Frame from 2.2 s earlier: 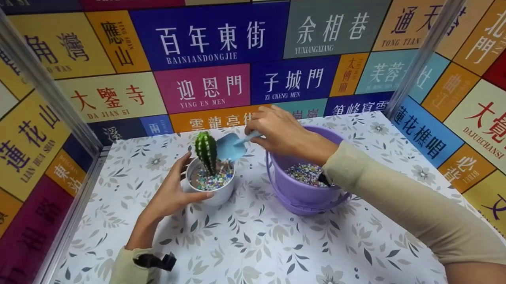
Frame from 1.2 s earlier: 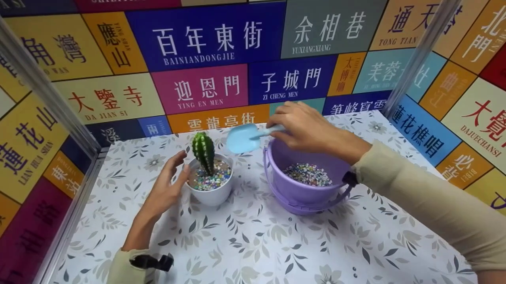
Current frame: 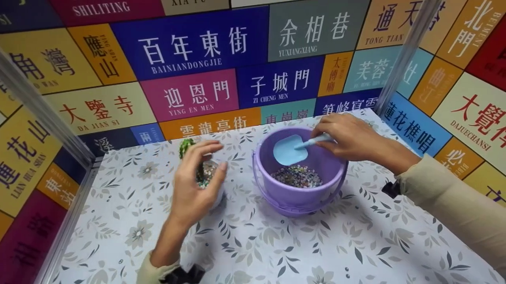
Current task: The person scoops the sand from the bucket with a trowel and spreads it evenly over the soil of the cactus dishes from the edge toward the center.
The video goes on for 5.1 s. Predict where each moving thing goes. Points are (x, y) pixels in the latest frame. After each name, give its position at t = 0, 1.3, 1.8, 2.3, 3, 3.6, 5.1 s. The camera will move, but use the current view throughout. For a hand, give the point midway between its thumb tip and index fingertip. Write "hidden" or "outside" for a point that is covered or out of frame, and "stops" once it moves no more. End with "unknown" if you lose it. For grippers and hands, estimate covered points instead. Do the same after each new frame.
light blue plastic trowel: (297, 148) (293, 168) (293, 174) (294, 175) (291, 173) (292, 167) (287, 150)
left hand: (230, 151) (268, 150) (267, 150) (267, 150) (267, 150) (267, 150) (232, 145)
right hand: (320, 140) (311, 157) (308, 164) (315, 167) (304, 168) (311, 161) (310, 146)

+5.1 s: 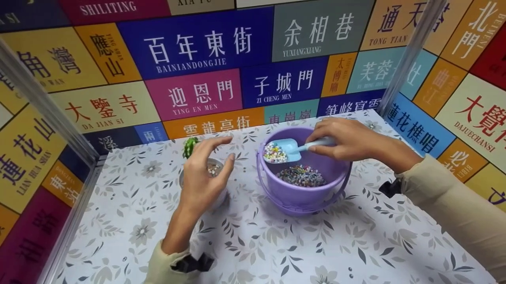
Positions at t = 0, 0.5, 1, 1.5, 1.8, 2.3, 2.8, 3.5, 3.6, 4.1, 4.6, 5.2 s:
light blue plastic trowel: (291, 150) (278, 146) (264, 148) (254, 146) (247, 146) (239, 149) (236, 152) (235, 151) (235, 151) (234, 150) (231, 152) (230, 149)
left hand: (237, 143) (207, 144) (200, 158) (206, 168) (204, 170) (206, 172) (206, 173) (207, 172) stops
right hand: (314, 146) (300, 143) (286, 143) (275, 140) (268, 138) (258, 143) (254, 145) (254, 144) (254, 144) (254, 144) (251, 144) (249, 142)

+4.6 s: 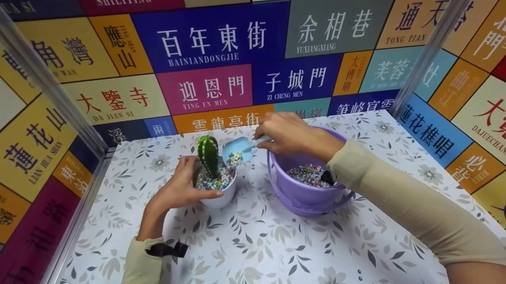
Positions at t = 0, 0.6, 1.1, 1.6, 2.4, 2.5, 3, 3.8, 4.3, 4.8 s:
light blue plastic trowel: (242, 148) (241, 146) (240, 146) (240, 151) (241, 149) (241, 149) (241, 147) (241, 148) (243, 147) (252, 145)
right hand: (262, 141) (261, 139) (261, 140) (258, 145) (260, 141) (260, 140) (261, 138) (260, 138) (263, 137) (273, 138)

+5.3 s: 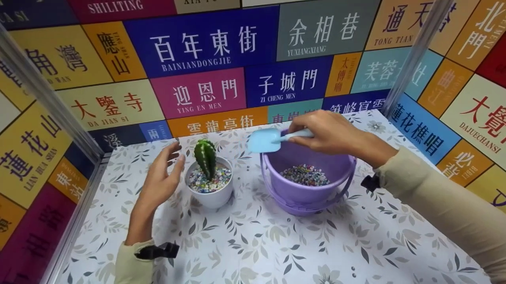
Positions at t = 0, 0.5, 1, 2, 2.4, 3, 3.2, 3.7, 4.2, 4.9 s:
light blue plastic trowel: (272, 140) (292, 140) (302, 151) (296, 165) (295, 168) (294, 171) (296, 172) (297, 173) (298, 167) (302, 156)
left hand: (188, 146) (199, 135) (253, 149) (277, 152) stops
right hand: (295, 136) (316, 138) (325, 145) (309, 155) (312, 160) (313, 164) (313, 165) (312, 166) (317, 160) (324, 149)

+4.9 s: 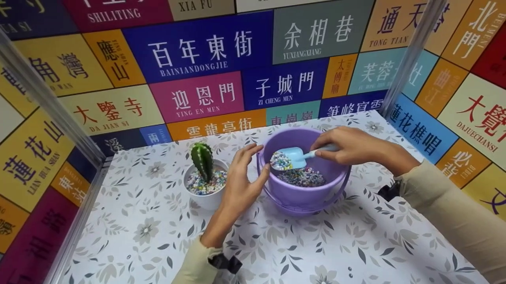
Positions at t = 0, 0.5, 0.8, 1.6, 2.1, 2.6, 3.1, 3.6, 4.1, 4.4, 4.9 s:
light blue plastic trowel: (297, 157) (290, 149) (284, 145) (260, 144) (247, 149) (239, 152) (237, 153) stops
left hand: (270, 152) (231, 139) (210, 138) (210, 166) (215, 171) (211, 172) (210, 173) (207, 173) (213, 174) stops
right hand: (319, 151) (313, 143) (306, 139) (281, 137) (267, 141) (258, 144) (256, 144) stops

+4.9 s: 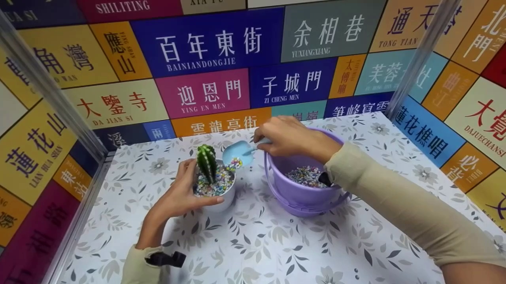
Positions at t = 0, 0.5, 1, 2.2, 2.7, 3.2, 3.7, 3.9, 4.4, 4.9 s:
light blue plastic trowel: (241, 153) (241, 152) (240, 150) (240, 149) (240, 147) (238, 148) (237, 143) (235, 140) (241, 137) (276, 131)
left hand: (218, 173) (218, 173) (218, 173) (214, 174) (211, 173) (211, 173) (211, 172) stops
right hand: (262, 143) (260, 143) (260, 142) (259, 141) (258, 139) (258, 138) (257, 132) (257, 129) (262, 128) (298, 130)

